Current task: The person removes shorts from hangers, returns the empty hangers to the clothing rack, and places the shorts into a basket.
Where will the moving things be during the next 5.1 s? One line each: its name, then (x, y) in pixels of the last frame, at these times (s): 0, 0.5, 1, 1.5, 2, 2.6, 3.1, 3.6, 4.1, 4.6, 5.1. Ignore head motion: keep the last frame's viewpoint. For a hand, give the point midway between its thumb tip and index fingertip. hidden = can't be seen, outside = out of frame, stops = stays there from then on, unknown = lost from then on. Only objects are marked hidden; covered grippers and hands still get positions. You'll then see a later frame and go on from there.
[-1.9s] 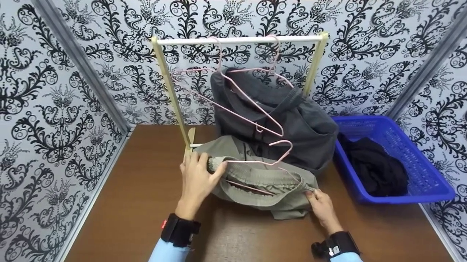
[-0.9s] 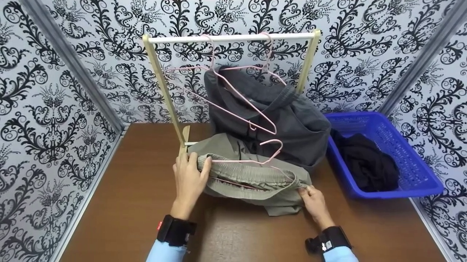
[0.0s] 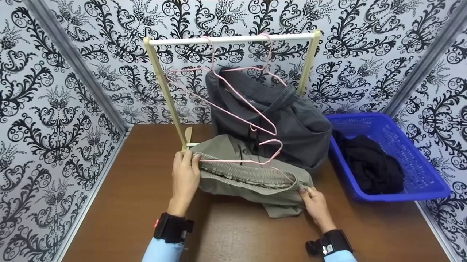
pink wire hanger: (252, 170) (251, 168) (253, 167) (252, 167) (252, 167) (253, 167) (253, 166) (255, 166) (255, 166) (254, 166) (262, 162)
left hand: (198, 159) (193, 157) (189, 155) (186, 154) (186, 154) (186, 153) (185, 151) (186, 157) (191, 157) (193, 158) (199, 161)

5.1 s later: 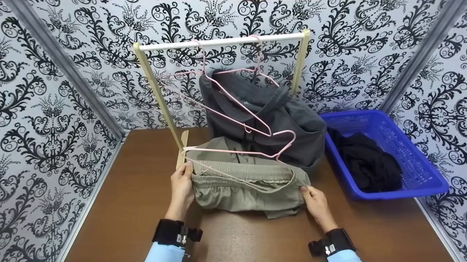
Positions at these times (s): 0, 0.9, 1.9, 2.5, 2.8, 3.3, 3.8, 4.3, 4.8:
left hand: (195, 165) (195, 167) (197, 167) (200, 166) (203, 166) (189, 162) (197, 157) (217, 159) (239, 161)

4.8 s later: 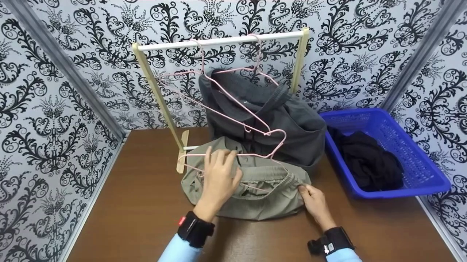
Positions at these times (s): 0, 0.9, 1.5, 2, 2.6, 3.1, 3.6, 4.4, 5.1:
pink wire hanger: (254, 164) (252, 168) (248, 165) (242, 159) (243, 160) (237, 160) (231, 158) (228, 157) (226, 156)
left hand: (239, 160) (260, 159) (256, 156) (258, 150) (257, 152) (250, 150) (243, 148) (238, 146) (237, 145)
right hand: (304, 193) (304, 194) (304, 189) (301, 180) (303, 181) (308, 183) (309, 179) (310, 183) (315, 187)

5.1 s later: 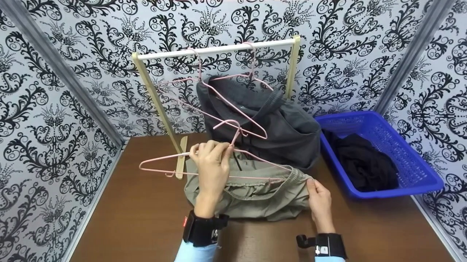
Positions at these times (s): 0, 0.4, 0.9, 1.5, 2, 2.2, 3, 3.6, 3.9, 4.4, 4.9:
pink wire hanger: (224, 159) (223, 159) (222, 160) (223, 159) (233, 162) (235, 163) (245, 166) (246, 168) (246, 168) (249, 157) (251, 151)
left hand: (234, 148) (233, 148) (231, 147) (232, 148) (241, 150) (243, 151) (254, 155) (250, 155) (243, 152) (236, 152) (231, 153)
right hand: (312, 189) (313, 190) (314, 191) (313, 192) (314, 185) (316, 183) (307, 185) (307, 188) (307, 187) (310, 183) (313, 179)

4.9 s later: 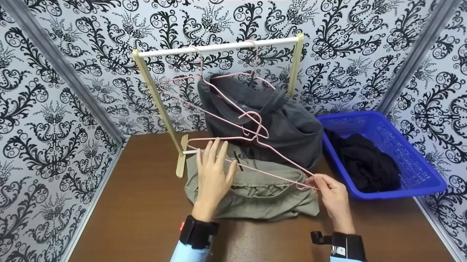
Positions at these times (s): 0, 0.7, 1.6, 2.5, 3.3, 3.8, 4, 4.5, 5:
pink wire hanger: (252, 150) (253, 140) (248, 123) (228, 105) (213, 95) (204, 89) (202, 89) (202, 94) (199, 95)
left hand: (233, 152) (228, 155) (220, 157) (220, 157) (219, 156) (219, 158) (218, 158) (220, 160) (224, 162)
right hand: (314, 180) (317, 171) (313, 156) (294, 137) (278, 124) (267, 117) (263, 116) (260, 120) (266, 126)

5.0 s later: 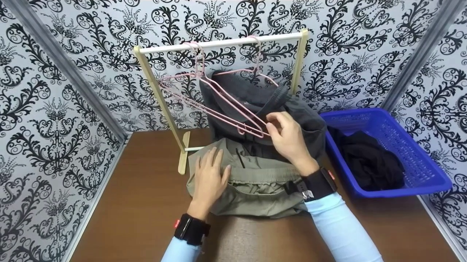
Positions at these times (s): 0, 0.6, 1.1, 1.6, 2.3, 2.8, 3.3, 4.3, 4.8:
khaki shorts: (252, 180) (252, 180) (252, 180) (252, 180) (252, 180) (252, 180) (251, 179) (254, 182) (261, 185)
left hand: (227, 159) (229, 160) (229, 162) (228, 164) (225, 170) (224, 177) (223, 181) stops
right hand: (269, 123) (270, 150) (264, 175) (258, 191) (256, 188) (249, 186) (245, 186) (258, 183) (271, 179)

